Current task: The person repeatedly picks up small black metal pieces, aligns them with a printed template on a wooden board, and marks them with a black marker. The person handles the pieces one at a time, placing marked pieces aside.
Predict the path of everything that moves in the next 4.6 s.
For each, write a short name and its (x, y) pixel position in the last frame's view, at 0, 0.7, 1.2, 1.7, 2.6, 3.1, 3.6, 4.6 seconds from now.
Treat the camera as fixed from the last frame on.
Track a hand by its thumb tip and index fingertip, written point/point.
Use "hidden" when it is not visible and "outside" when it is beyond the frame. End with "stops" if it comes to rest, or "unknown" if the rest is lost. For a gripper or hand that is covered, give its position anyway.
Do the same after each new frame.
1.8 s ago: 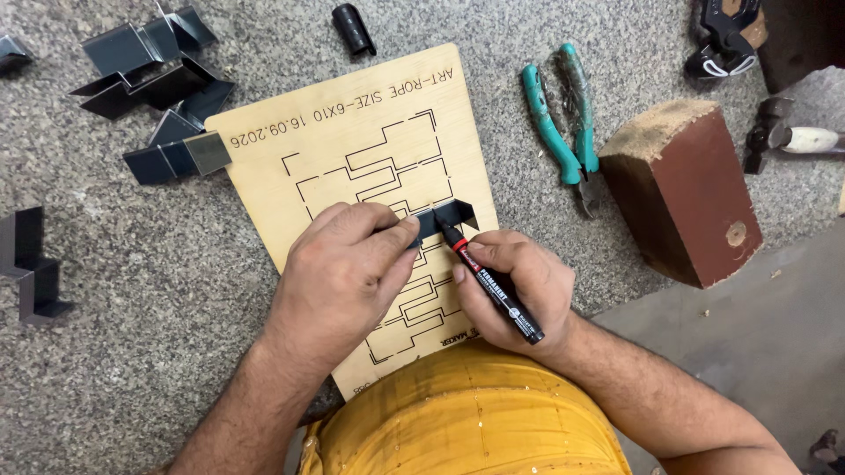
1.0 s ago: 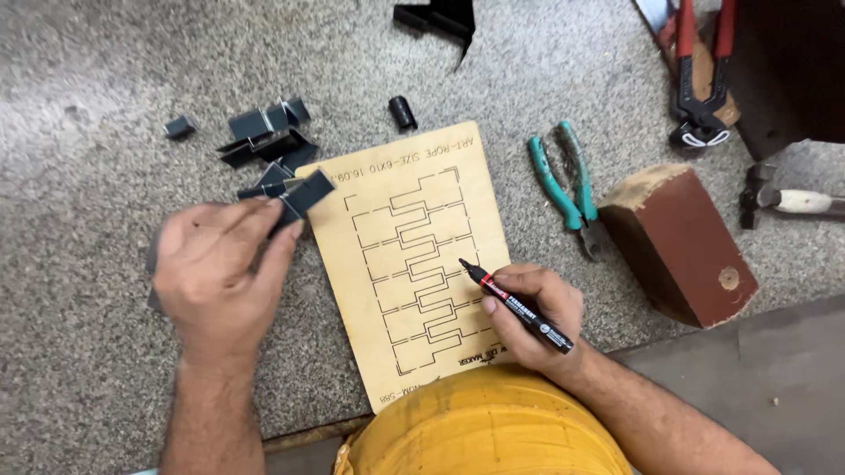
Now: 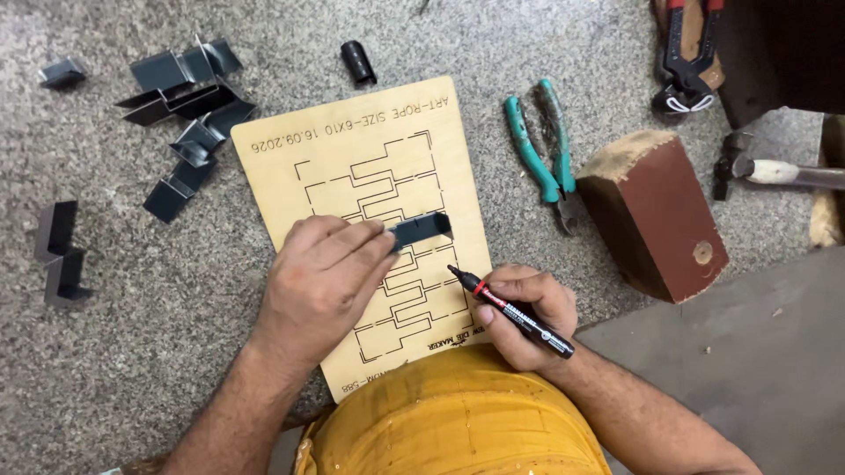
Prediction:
black permanent marker: (512, 313) (507, 310) (503, 309) (490, 292) (477, 285) (481, 282) (495, 288) (500, 281)
bent black metal strip: (412, 232) (426, 232) (426, 234) (426, 233) (426, 233) (427, 233) (375, 215) (188, 123)
left hand: (392, 260)/(389, 239) (400, 259)/(398, 237) (399, 260)/(397, 240) (399, 260)/(397, 240) (399, 258)/(397, 238) (399, 258)/(397, 238) (351, 250)/(338, 236) outside
right hand: (485, 305)/(501, 290) (479, 303)/(494, 287) (474, 301)/(492, 283) (461, 276)/(481, 260) (447, 268)/(465, 253) (451, 269)/(470, 253) (465, 275)/(484, 260) (474, 273)/(486, 256)

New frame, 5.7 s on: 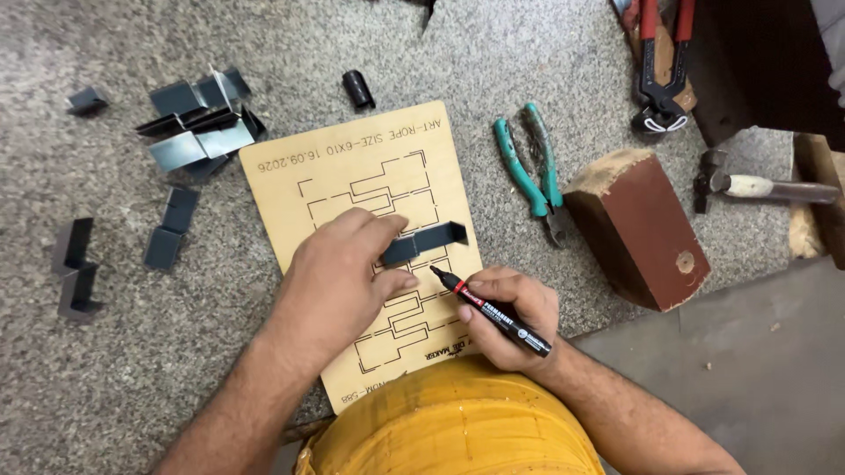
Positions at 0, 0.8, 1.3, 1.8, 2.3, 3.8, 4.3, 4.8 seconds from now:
black permanent marker: (491, 311) (491, 309) (485, 307) (473, 294) (471, 293) (511, 305) (503, 305) (502, 301)
bent black metal strip: (420, 243) (412, 245) (410, 248) (409, 248) (409, 248) (452, 251) (431, 248) (446, 239)
left hand: (415, 281)/(403, 232) (394, 276)/(392, 244) (393, 278)/(391, 248) (393, 275)/(391, 250) (393, 275)/(389, 253) (446, 264)/(452, 234) (411, 245)/(417, 236) (422, 239)/(428, 229)
right hand: (464, 306)/(479, 289) (465, 302)/(481, 284) (456, 293)/(475, 276) (445, 283)/(464, 264) (444, 281)/(461, 265) (482, 300)/(500, 282) (476, 296)/(495, 282) (473, 287)/(494, 274)

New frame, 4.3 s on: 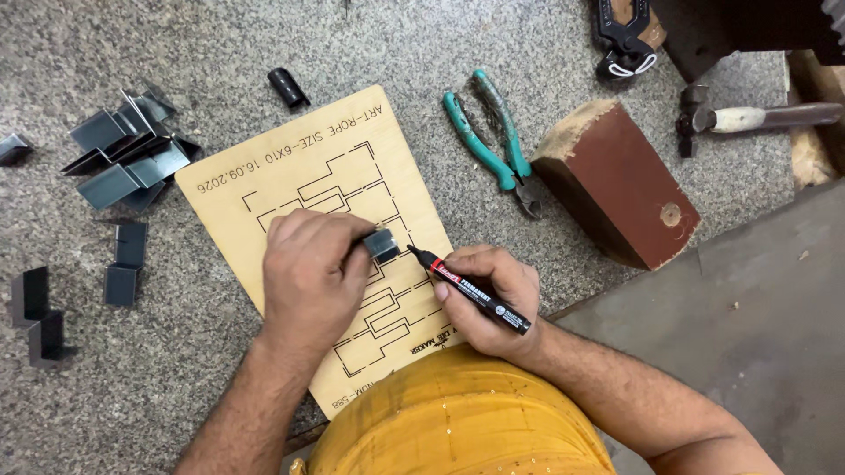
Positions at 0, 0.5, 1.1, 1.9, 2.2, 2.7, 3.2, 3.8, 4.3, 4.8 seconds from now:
black permanent marker: (470, 290) (469, 286) (464, 292) (461, 285) (458, 287) (474, 277) (470, 272) (466, 258) (471, 260) (464, 260)
bent black metal strip: (380, 244) (397, 235) (395, 237) (399, 237) (401, 238) (388, 237) (173, 207) (142, 211) (114, 214) (114, 214)
bent black metal strip: hidden hidden hidden hidden hidden hidden outside outside (285, 113) (286, 266)
bent black metal strip: hidden hidden hidden hidden hidden hidden outside outside (294, 109) (290, 242)
bent black metal strip: hidden hidden hidden hidden hidden hidden outside outside (296, 103) (291, 233)
left hand: (366, 243)/(367, 233) (376, 234)/(378, 224) (375, 231)/(377, 225) (377, 232)/(377, 228) (378, 233)/(378, 229) (381, 257)/(379, 211) (137, 228)/(98, 207) outside (276, 184)/(261, 175) (286, 287)/(270, 277)
right hand: (442, 284)/(457, 267) (438, 275)/(456, 259) (435, 281)/(451, 262) (430, 272)/(447, 254) (426, 275)/(443, 258) (448, 273)/(463, 257) (442, 277)/(454, 257) (441, 264)/(449, 243) (446, 266)/(457, 248) (439, 263)/(450, 245)

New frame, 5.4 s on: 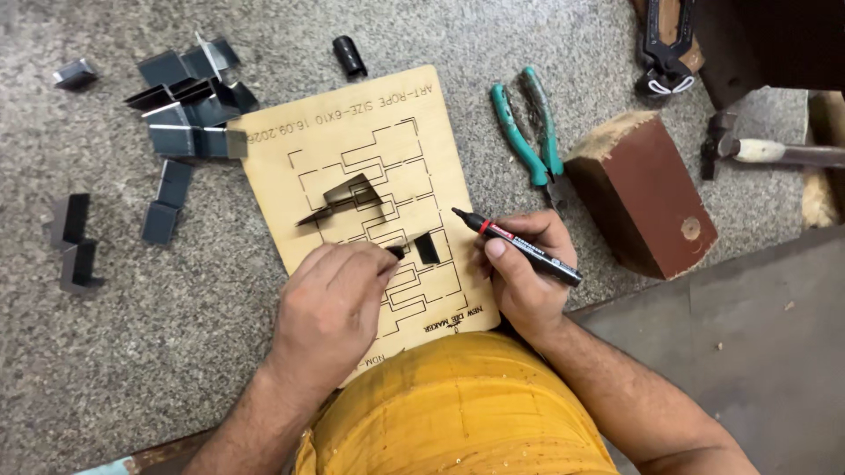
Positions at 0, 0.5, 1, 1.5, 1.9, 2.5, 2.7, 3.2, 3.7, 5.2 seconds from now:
black permanent marker: (518, 247) (540, 272) (522, 309) (487, 307) (473, 297) (470, 295) (471, 295) (477, 300) (516, 309) (499, 307)
bent black metal strip: (413, 249) (422, 267) (422, 254) (422, 249) (422, 249) (423, 251) (423, 252) (425, 253) (418, 262) (422, 261)
left hand: (386, 272)/(386, 266) (408, 292)/(402, 258) (413, 277)/(401, 247) (409, 270)/(398, 242) (410, 270)/(398, 240) (408, 271)/(399, 243) (408, 270)/(399, 242) (410, 271)/(400, 243) (400, 277)/(403, 238) (408, 253)/(420, 240)
right hand: (498, 246)/(511, 231) (520, 271)/(534, 253) (499, 312)/(515, 290) (461, 301)/(478, 281) (449, 285)/(462, 272) (446, 282)/(457, 265) (445, 282)/(459, 267) (453, 290)/(466, 274) (489, 302)/(505, 282) (472, 298)/(494, 283)

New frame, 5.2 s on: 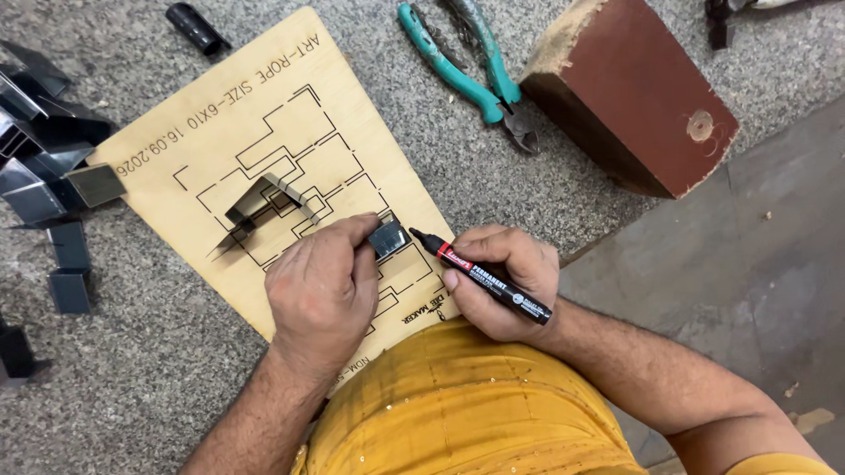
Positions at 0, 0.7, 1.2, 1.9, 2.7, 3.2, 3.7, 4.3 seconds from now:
black permanent marker: (482, 276) (467, 286) (461, 285) (463, 279) (474, 266) (459, 281) (489, 261) (504, 268)
bent black metal strip: (387, 239) (393, 238) (395, 239) (396, 238) (123, 196) (166, 188) stops
bent black metal strip: (261, 211) (261, 211) (261, 211) (261, 211) (261, 211) (257, 233) (346, 254) (395, 231)
left hand: (362, 241)/(367, 227) (365, 237)/(367, 222) (363, 234)/(366, 221) (364, 234)/(365, 222) (48, 255)/(28, 257) (243, 295)/(221, 287) (301, 305)/(298, 298) (384, 244)/(394, 217)
right hand: (450, 271)/(470, 250) (434, 273)/(446, 256) (426, 273)/(440, 254) (431, 269)/(447, 251) (445, 268)/(456, 251) (428, 283)/(438, 266) (462, 265)/(471, 247) (474, 264)/(491, 250)

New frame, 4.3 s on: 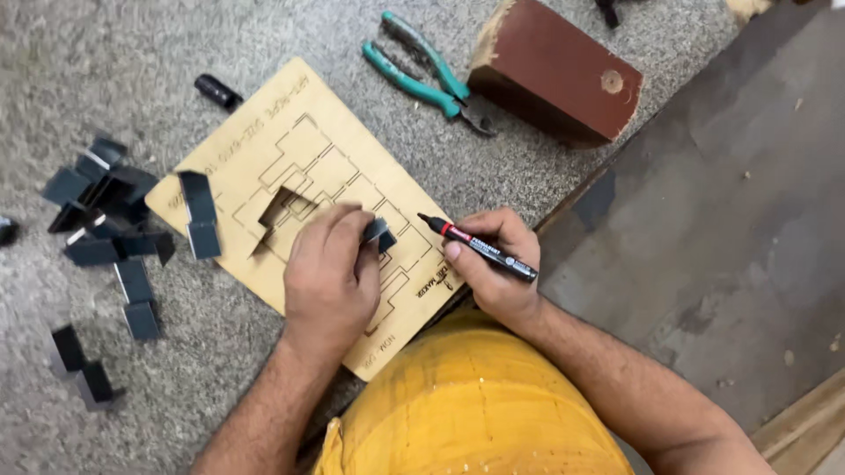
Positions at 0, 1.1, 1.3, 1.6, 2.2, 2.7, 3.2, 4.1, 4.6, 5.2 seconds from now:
black permanent marker: (479, 247) (468, 261) (466, 264) (469, 262) (450, 273) (445, 274) (449, 270) (491, 253) (469, 286) (462, 282)
bent black metal strip: (378, 234) (378, 240) (378, 243) (382, 243) (382, 244) (385, 245) (389, 244) (369, 250) (387, 241) (392, 243)
left hand: (366, 243)/(365, 217) (367, 235)/(365, 223) (367, 237)/(366, 224) (366, 240)/(366, 226) (365, 240)/(366, 226) (367, 240)/(369, 226) (368, 241)/(369, 226) (362, 268)/(347, 246) (367, 279)/(355, 246) (366, 277)/(351, 249)
right hand: (452, 249)/(465, 233) (442, 258)/(456, 241) (440, 261)/(455, 242) (441, 260)/(454, 242) (423, 269)/(438, 247) (417, 267)/(431, 248) (423, 264)/(440, 247) (476, 251)/(482, 236) (443, 289)/(454, 271) (437, 282)/(447, 264)

